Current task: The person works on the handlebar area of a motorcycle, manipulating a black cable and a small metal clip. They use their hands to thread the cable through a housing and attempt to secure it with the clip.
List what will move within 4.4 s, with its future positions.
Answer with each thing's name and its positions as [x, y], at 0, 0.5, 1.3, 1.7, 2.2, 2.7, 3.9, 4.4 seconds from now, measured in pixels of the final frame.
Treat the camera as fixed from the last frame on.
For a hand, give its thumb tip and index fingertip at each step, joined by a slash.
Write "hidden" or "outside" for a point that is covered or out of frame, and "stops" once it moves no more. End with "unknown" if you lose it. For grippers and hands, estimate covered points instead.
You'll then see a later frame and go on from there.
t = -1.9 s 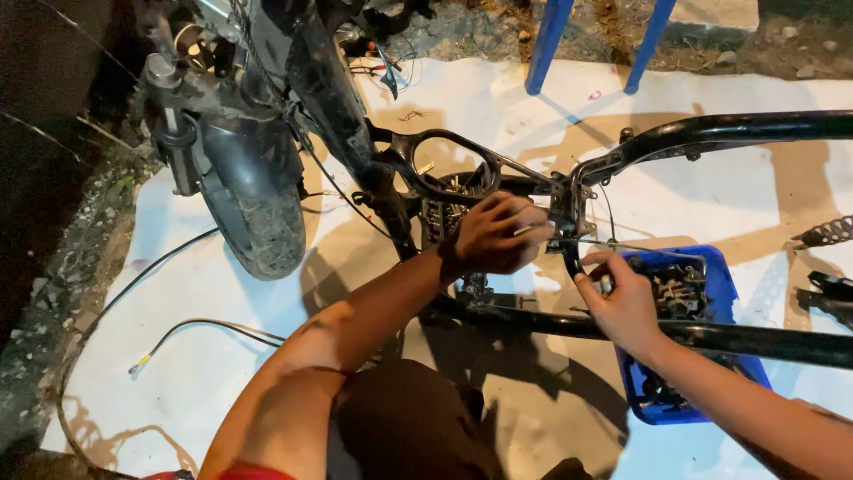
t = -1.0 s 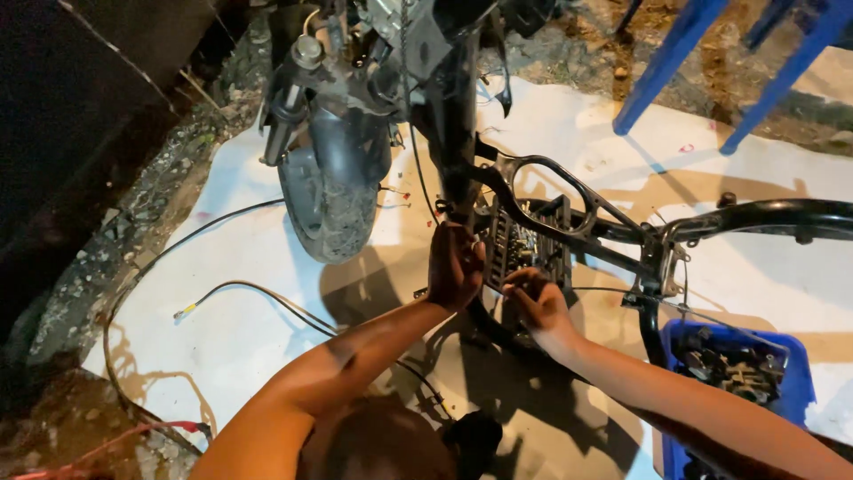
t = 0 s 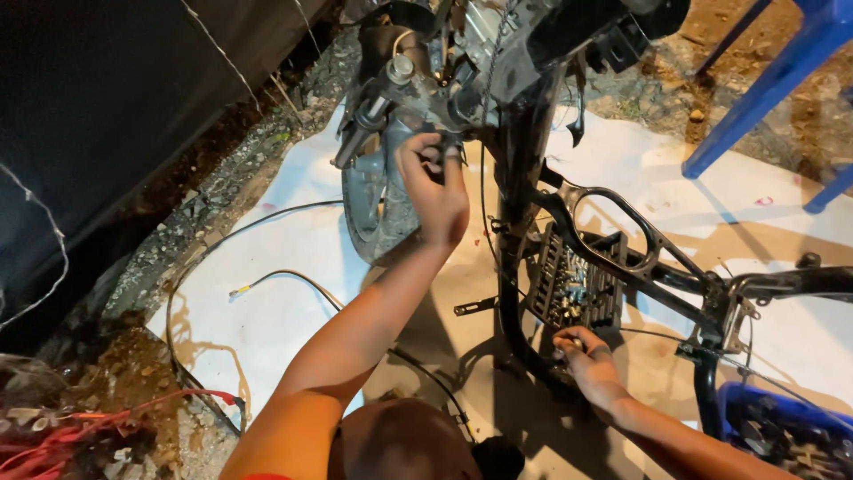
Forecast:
black control cable with metal elbow and clip: [482, 187] [482, 187] [482, 187] [508, 103] [511, 65] [506, 109] [538, 105] [551, 108]
left hand: [453, 148]/[438, 140] [412, 85]/[379, 50] [413, 75]/[409, 75] [487, 76]/[480, 68] [488, 73]/[483, 70] [485, 117]/[481, 129] [506, 113]/[532, 96] [505, 123]/[524, 106]
right hand: [561, 340]/[555, 341] [570, 345]/[563, 344] [582, 354]/[576, 354] [591, 358]/[584, 355] [584, 355]/[580, 355] [572, 346]/[567, 345] [569, 343]/[564, 344] [575, 347]/[565, 347]

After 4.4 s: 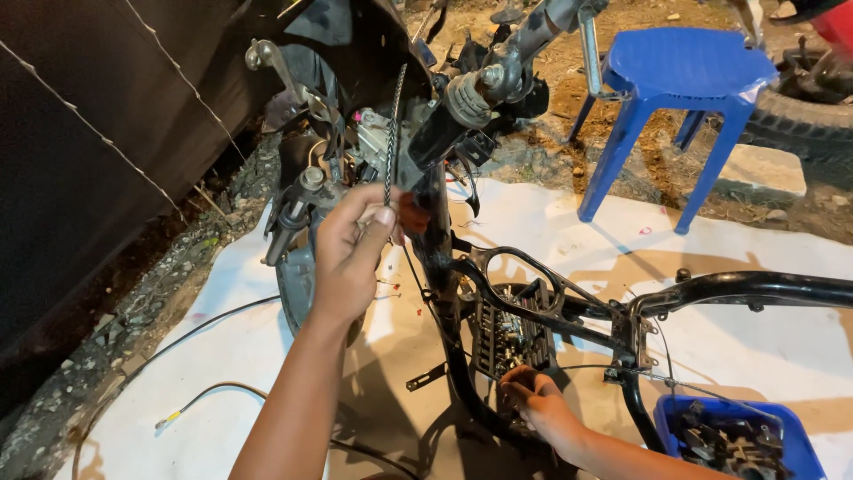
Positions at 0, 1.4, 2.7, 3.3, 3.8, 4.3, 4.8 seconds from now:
black control cable with metal elbow and clip: [388, 207] [333, 206] [408, 231] [396, 203] [386, 171] [386, 158] [379, 122]
left hand: [388, 209]/[404, 194] [326, 207]/[352, 198] [392, 278]/[400, 282] [381, 242]/[377, 255] [360, 241]/[361, 245] [340, 199]/[355, 193] [374, 113]/[365, 106]
right hand: [508, 385]/[501, 388] [507, 380]/[502, 384] [401, 169]/[414, 161] [487, 148]/[483, 138] outside outside/[509, 5] [497, 35]/[507, 37]

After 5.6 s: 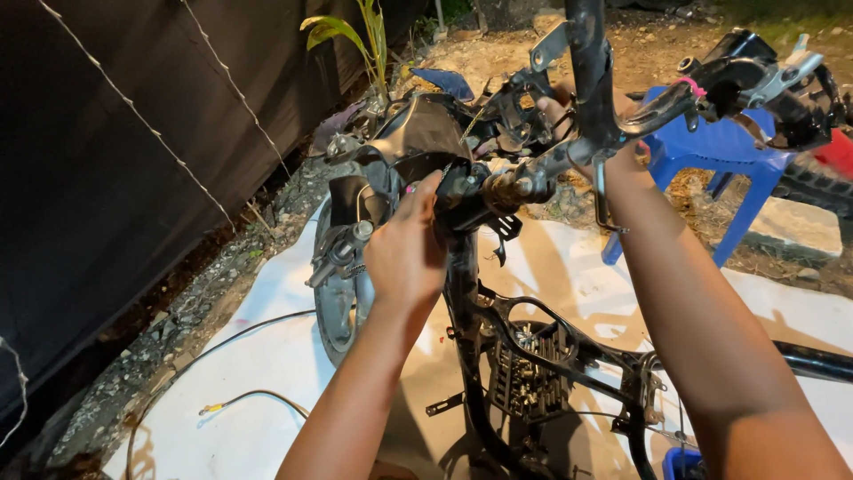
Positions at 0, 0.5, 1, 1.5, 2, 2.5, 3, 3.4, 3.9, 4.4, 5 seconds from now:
black control cable with metal elbow and clip: [460, 144] [471, 140] [462, 142] [455, 153] [549, 224] [550, 229] [555, 234] [547, 235] [531, 239] stops
small hand tool with red and teal handle: hidden hidden hidden [619, 291] [608, 373] [623, 344] [639, 315] [621, 312] [620, 326] [619, 336] [614, 352]
left hand: [435, 229]/[439, 175] [436, 231]/[442, 172] [451, 212]/[441, 181] [556, 312]/[552, 294] [559, 233]/[567, 236] [555, 235]/[561, 237] [559, 232]/[566, 237] [542, 224]/[554, 224] [499, 211]/[527, 212] [509, 211]/[529, 213] [502, 210]/[527, 213]
right hand: [547, 103]/[560, 92] [543, 132]/[548, 121] [544, 143]/[539, 135] [600, 256]/[610, 272] [599, 339]/[601, 338] [628, 325]/[626, 296] [601, 285]/[597, 290] [582, 286]/[587, 298] [584, 306]/[586, 318] [582, 318]/[584, 327] [578, 334]/[581, 346]

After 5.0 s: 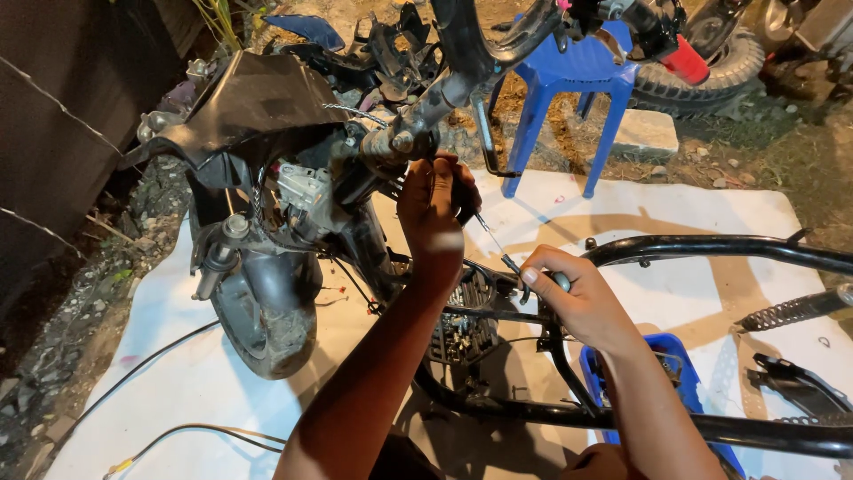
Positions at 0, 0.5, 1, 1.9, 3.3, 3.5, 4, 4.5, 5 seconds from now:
black control cable with metal elbow and clip: [464, 197] [460, 196] [468, 190] [490, 194] [496, 196] [497, 196] [499, 198] [507, 195] [517, 197]
small hand tool with red and teal handle: [558, 281] [555, 275] [565, 267] [563, 260] [523, 277] [524, 274] [537, 270] [521, 307] [570, 305]
left hand: [426, 166]/[453, 164] [429, 167]/[450, 164] [456, 172]/[478, 164] [478, 191]/[502, 174] [478, 185]/[498, 179] [476, 185]/[496, 179] [481, 183]/[500, 182] [492, 195]/[510, 192] [510, 196]/[518, 185]
right hand: [524, 273]/[527, 284] [522, 265]/[524, 280] [529, 251]/[529, 255] [532, 242]/[529, 249] [564, 224]/[535, 222] [567, 219]/[537, 219] [552, 235]/[534, 229] [576, 219]/[545, 223] [593, 237]/[568, 253]

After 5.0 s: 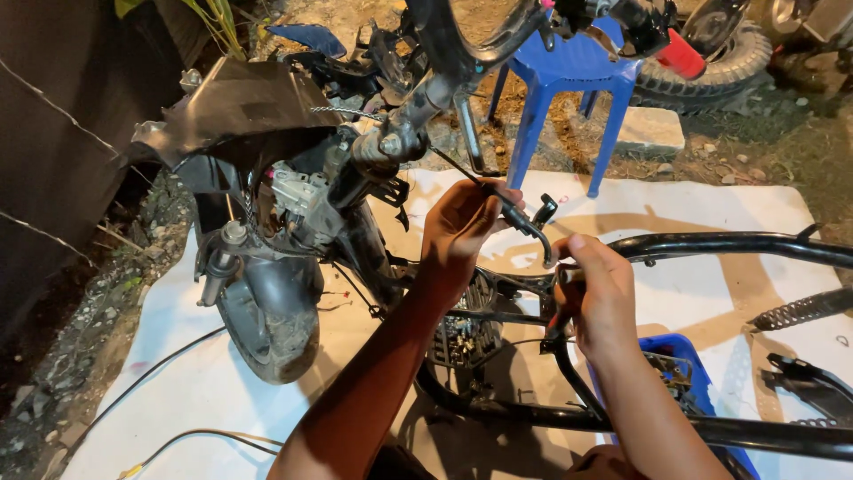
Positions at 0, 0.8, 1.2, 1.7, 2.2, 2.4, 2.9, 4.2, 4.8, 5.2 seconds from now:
black control cable with metal elbow and clip: [498, 200] [485, 200] [460, 193] [459, 192] [454, 191] [450, 188] [445, 185] [474, 200] stops
small hand tool with red and teal handle: [560, 307] [562, 293] [562, 276] [561, 275] [564, 273] [562, 273] [563, 278] [557, 287] [578, 280] [587, 274]
left hand: [495, 199]/[504, 188] [476, 191]/[484, 180] [440, 178]/[458, 168] [447, 183]/[451, 165] [476, 196]/[463, 184] [467, 193]/[457, 176] [453, 192]/[449, 193] [524, 244]/[508, 254] stops
right hand: [582, 238]/[558, 255] [543, 255]/[537, 264] [536, 261]/[534, 270] [535, 262]/[535, 269] [536, 263]/[537, 267] [534, 264]/[536, 268] [532, 270]/[538, 272] [563, 254]/[551, 250] [557, 258]/[559, 246] [553, 263]/[552, 246]

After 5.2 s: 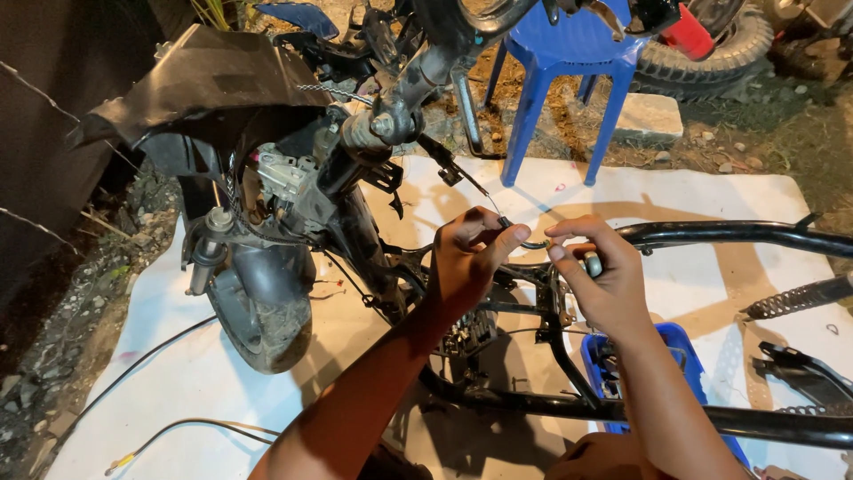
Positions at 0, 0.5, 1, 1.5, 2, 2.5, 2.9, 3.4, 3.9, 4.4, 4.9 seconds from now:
small hand tool with red and teal handle: [590, 264] [585, 269] [574, 274] [573, 275] [576, 272] [572, 267] [574, 265] [571, 266] [568, 264] [556, 270] [550, 273]
left hand: [523, 232]/[506, 242] [518, 233]/[507, 243] [517, 228]/[515, 233] [504, 209]/[506, 221] [505, 217]/[508, 216] [506, 211]/[510, 214] [498, 207]/[505, 211] [495, 198]/[499, 207] [495, 188]/[480, 209] [494, 219]/[485, 210] [505, 210]/[500, 201]
right hand: [555, 252]/[555, 234] [545, 255]/[548, 242] [538, 264]/[542, 251] [543, 252]/[550, 243] [550, 248]/[556, 237] [550, 244]/[558, 233] [554, 241]/[561, 232] [555, 243]/[561, 233] [554, 239]/[560, 233] [570, 234]/[571, 227] [559, 240]/[559, 234]

